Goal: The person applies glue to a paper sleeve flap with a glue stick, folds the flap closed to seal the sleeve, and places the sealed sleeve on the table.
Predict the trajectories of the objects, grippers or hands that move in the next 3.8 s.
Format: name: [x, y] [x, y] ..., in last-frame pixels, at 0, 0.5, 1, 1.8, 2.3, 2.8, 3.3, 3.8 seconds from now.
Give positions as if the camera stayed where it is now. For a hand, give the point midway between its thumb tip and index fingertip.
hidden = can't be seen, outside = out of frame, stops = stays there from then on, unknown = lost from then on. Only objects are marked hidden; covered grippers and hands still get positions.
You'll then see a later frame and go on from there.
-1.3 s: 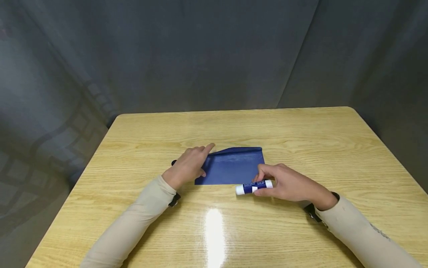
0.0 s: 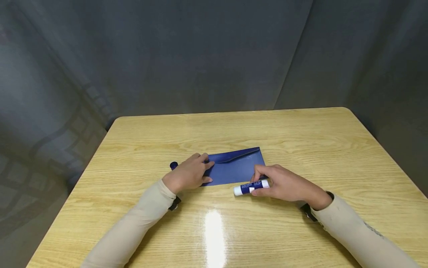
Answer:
left hand: [215, 173] [214, 172] [215, 168] [220, 169] [224, 167] [230, 168] stops

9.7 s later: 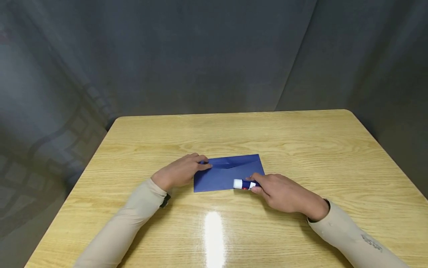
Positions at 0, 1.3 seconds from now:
left hand: [204, 169] [226, 168]

